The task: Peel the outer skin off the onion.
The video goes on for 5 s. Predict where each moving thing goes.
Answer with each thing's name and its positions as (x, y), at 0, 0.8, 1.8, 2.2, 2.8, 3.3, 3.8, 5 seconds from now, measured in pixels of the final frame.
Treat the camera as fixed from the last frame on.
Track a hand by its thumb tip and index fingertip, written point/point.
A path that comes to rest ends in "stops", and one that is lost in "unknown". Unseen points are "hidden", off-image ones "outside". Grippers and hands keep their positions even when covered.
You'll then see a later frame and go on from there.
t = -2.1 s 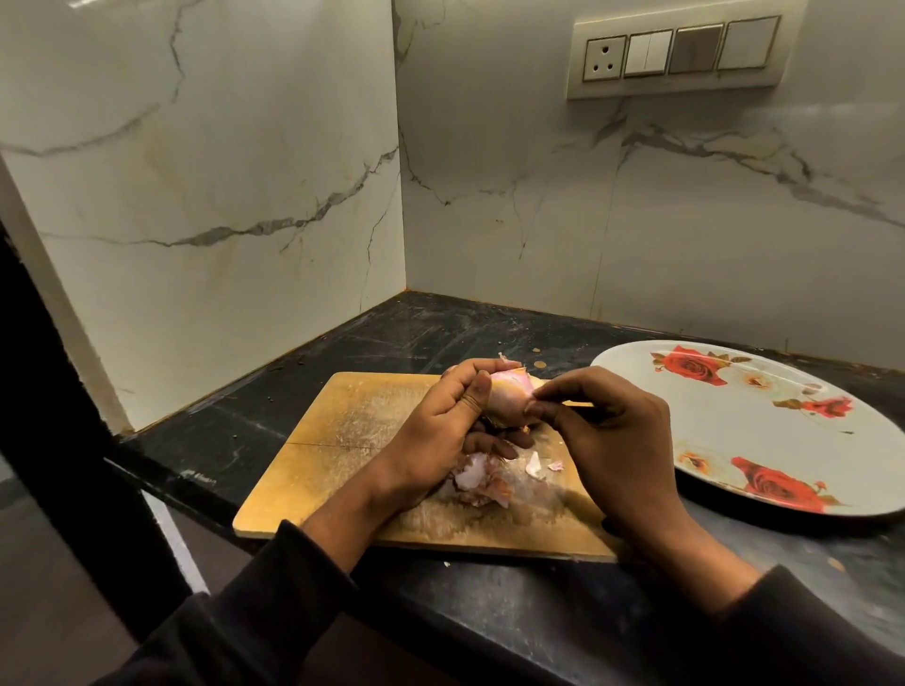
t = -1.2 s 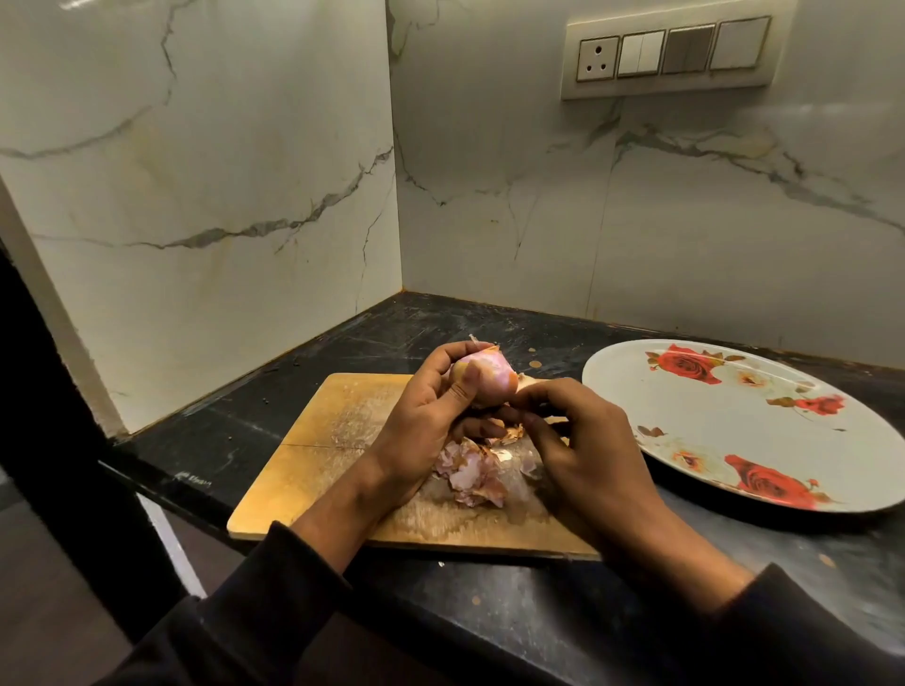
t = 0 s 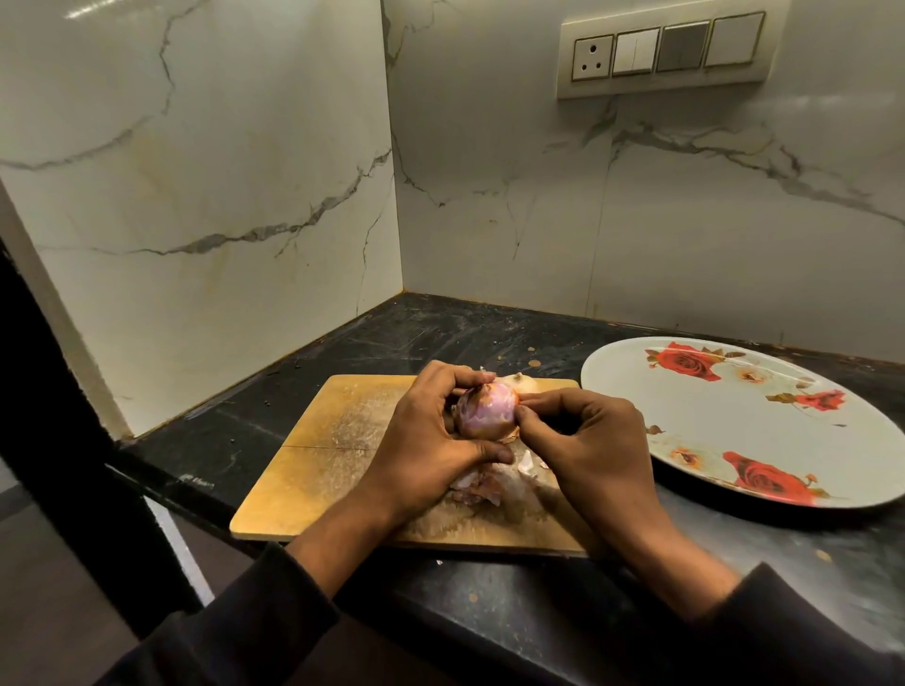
purple-pink onion: (488, 409) (494, 398) (493, 394) (492, 401) (493, 406) (492, 398) (493, 386) (491, 382)
left hand: (517, 450)/(492, 373) (501, 432)/(496, 366) (499, 422)/(497, 357) (507, 430)/(502, 361) (507, 439)/(502, 367) (500, 434)/(494, 365) (487, 398)/(483, 342) (488, 396)/(484, 357)
right hand: (517, 412)/(511, 408) (536, 402)/(542, 402) (531, 395)/(529, 376) (528, 398)/(526, 380) (523, 400)/(521, 391) (534, 389)/(537, 382) (530, 428)/(514, 436) (503, 409)/(521, 375)

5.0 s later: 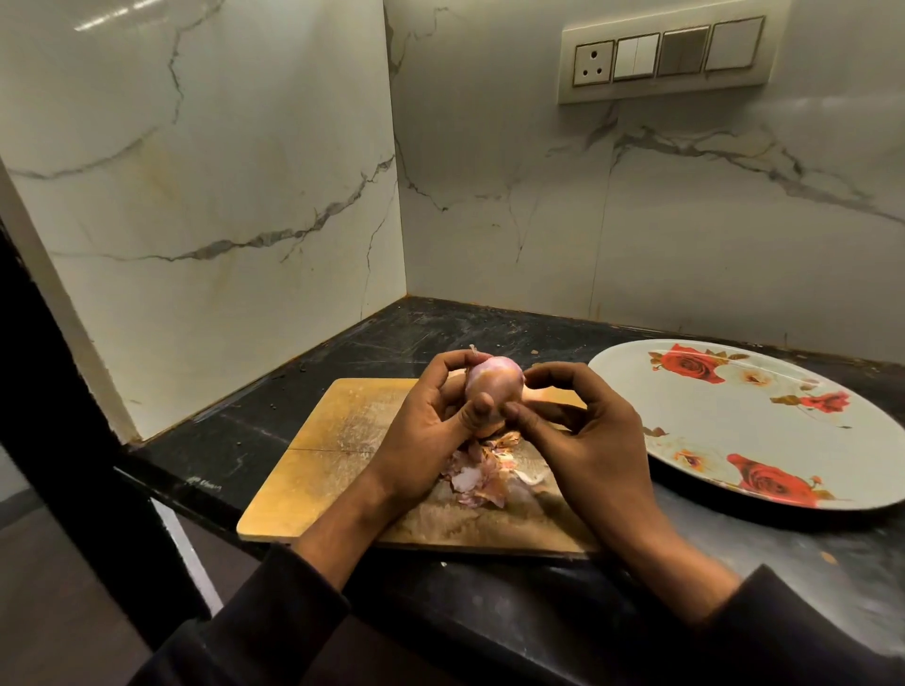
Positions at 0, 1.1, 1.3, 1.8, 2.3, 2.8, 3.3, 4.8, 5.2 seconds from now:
purple-pink onion: (495, 385) (495, 386) (494, 388) (490, 405) (495, 402) (491, 387) (498, 391) (491, 399) (498, 396)
left hand: (492, 398)/(488, 360) (500, 416)/(494, 351) (499, 418)/(493, 357) (516, 449)/(484, 378) (511, 446)/(485, 378) (490, 419)/(484, 358) (489, 414)/(489, 356) (505, 437)/(494, 369) (498, 426)/(497, 358)
right hand: (506, 411)/(524, 378) (528, 394)/(527, 373) (525, 395)/(526, 377) (514, 406)/(515, 412) (526, 403)/(535, 407) (532, 423)/(536, 416) (528, 394)/(526, 381) (520, 405)/(524, 402) (529, 402)/(537, 407)

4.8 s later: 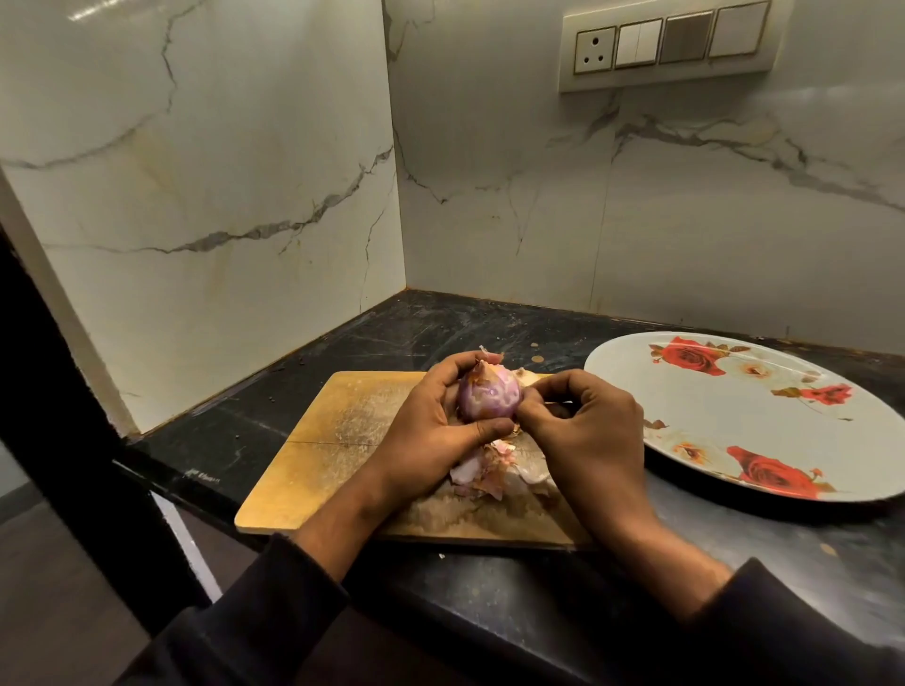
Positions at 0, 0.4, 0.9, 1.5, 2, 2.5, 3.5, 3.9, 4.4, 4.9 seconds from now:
purple-pink onion: (489, 392) (497, 388) (489, 375) (496, 381) (487, 371) (482, 379) (499, 380) (494, 391) (495, 397) (492, 398)
left hand: (504, 429)/(493, 361) (497, 419)/(495, 350) (486, 395)/(482, 347) (494, 404)/(491, 349) (481, 386)/(478, 340) (491, 396)/(468, 347) (492, 398)/(489, 347) (502, 402)/(494, 349) (505, 404)/(498, 354) (484, 383)/(495, 356)
right hand: (519, 398)/(523, 394) (528, 394)/(536, 399) (527, 417)/(529, 414) (539, 374)/(517, 393) (524, 412)/(533, 421) (490, 413)/(507, 368) (518, 385)/(521, 360) (523, 387)/(521, 365) (522, 393)/(523, 390) (515, 387)/(514, 374)

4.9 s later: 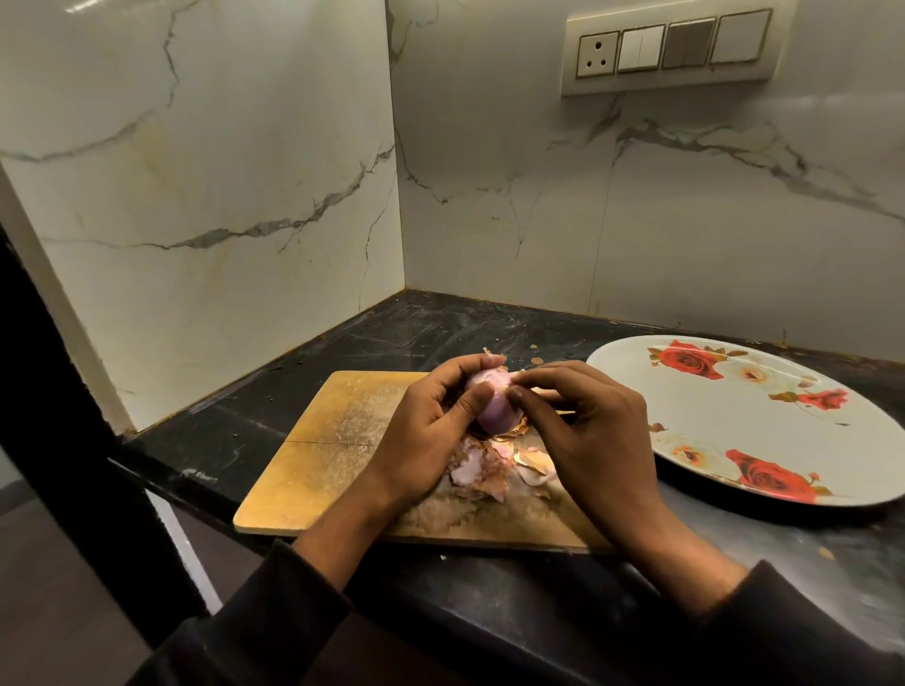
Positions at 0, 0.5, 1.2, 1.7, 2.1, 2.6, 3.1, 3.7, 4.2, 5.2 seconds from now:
left hand: (486, 384)/(497, 358) (478, 379)/(484, 355) (507, 424)/(492, 345) (502, 407)/(499, 355) (509, 410)/(511, 360) (502, 403)/(513, 363) (495, 398)/(512, 361) (494, 403)/(500, 363) (505, 409)/(507, 369) (495, 400)/(502, 366)
right hand: (518, 389)/(516, 375) (524, 401)/(512, 374) (505, 386)/(502, 354) (527, 376)/(519, 351) (529, 380)/(523, 360) (534, 374)/(523, 362) (539, 380)/(533, 359) (523, 384)/(506, 371) (529, 386)/(514, 382) (556, 379)/(540, 383)

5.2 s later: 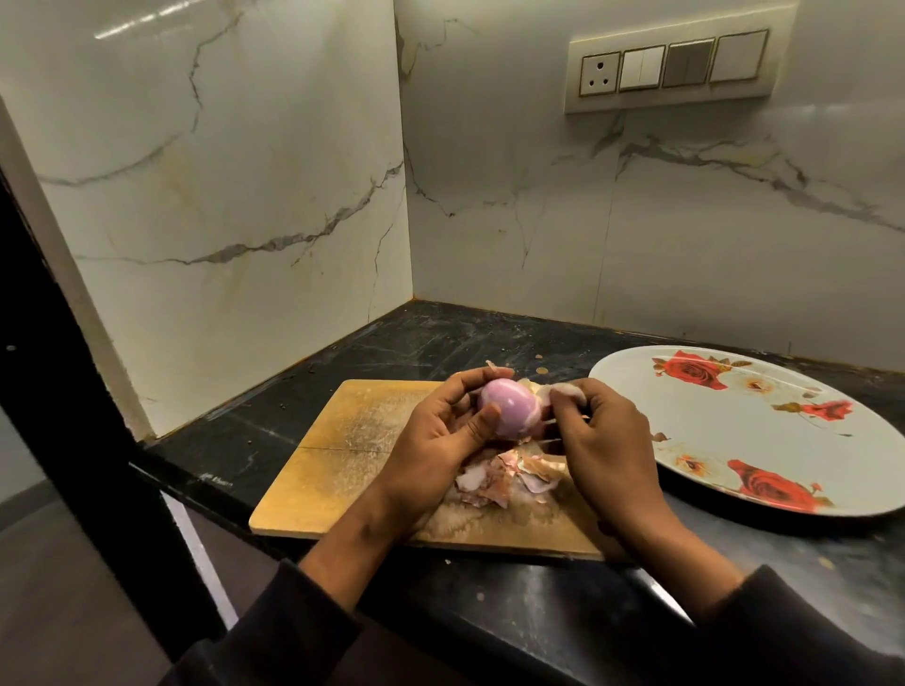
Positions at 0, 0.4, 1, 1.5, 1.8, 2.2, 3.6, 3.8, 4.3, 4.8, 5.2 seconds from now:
purple-pink onion: (509, 407) (488, 396) (494, 405) (499, 410) (502, 412) (504, 415) (495, 409) (496, 411) (487, 400) (486, 404) (490, 408)
left hand: (498, 409)/(505, 377) (485, 395)/(479, 370) (501, 413)/(494, 375) (509, 425)/(499, 386) (512, 425)/(503, 388) (509, 424)/(506, 387) (488, 404)/(496, 376) (490, 406)/(498, 377) (467, 385)/(488, 366) (482, 397)/(481, 378) (494, 407)/(483, 382)
right hand: (558, 390)/(543, 393) (543, 422)/(513, 397) (522, 398)/(511, 368) (526, 400)/(512, 388) (531, 395)/(517, 387) (532, 398)/(523, 388) (526, 405)/(512, 391) (528, 403)/(516, 393) (528, 403)/(513, 404) (508, 406)/(503, 368) (518, 394)/(503, 379)

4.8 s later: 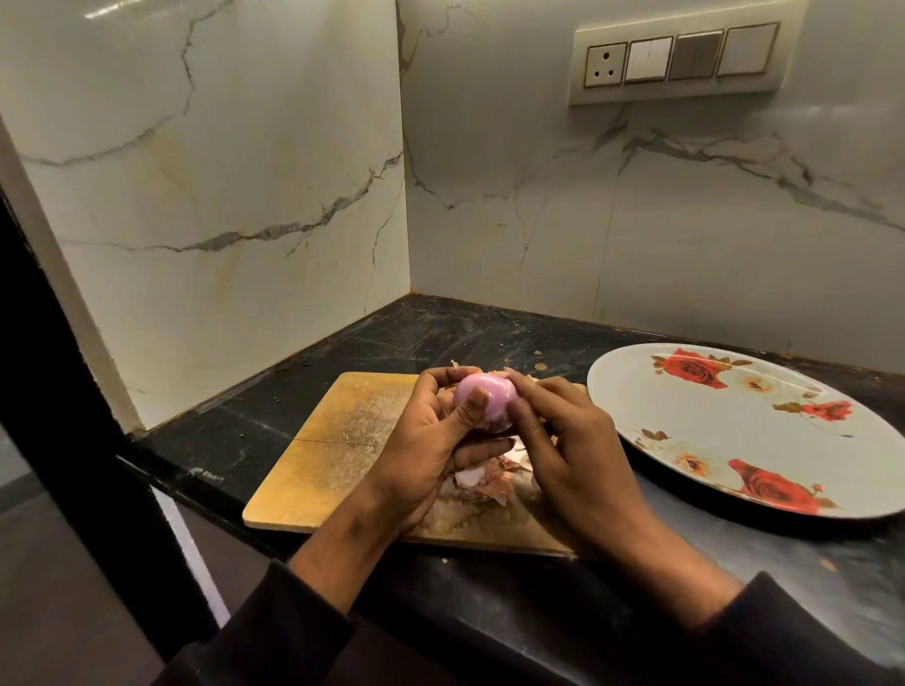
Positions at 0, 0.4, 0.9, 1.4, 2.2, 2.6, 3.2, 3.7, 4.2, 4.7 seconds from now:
purple-pink onion: (486, 400) (490, 405) (495, 406) (493, 408) (488, 403) (499, 406) (500, 413) (504, 416) (506, 412) (488, 401)
left hand: (482, 392)/(481, 374) (495, 404)/(483, 378) (497, 403)/(484, 380) (505, 413)/(485, 380) (499, 408)/(479, 377) (498, 405)/(491, 378) (501, 407)/(511, 384) (519, 432)/(514, 382) (507, 415)/(512, 378) (503, 415)/(484, 373)
right hand: (509, 402)/(504, 363) (520, 390)/(503, 375) (525, 401)/(506, 386) (518, 395)/(502, 383) (519, 396)/(512, 385) (538, 389)/(537, 394) (516, 391)/(510, 385) (530, 405)/(531, 408) (559, 400)/(544, 389) (512, 401)/(506, 366)

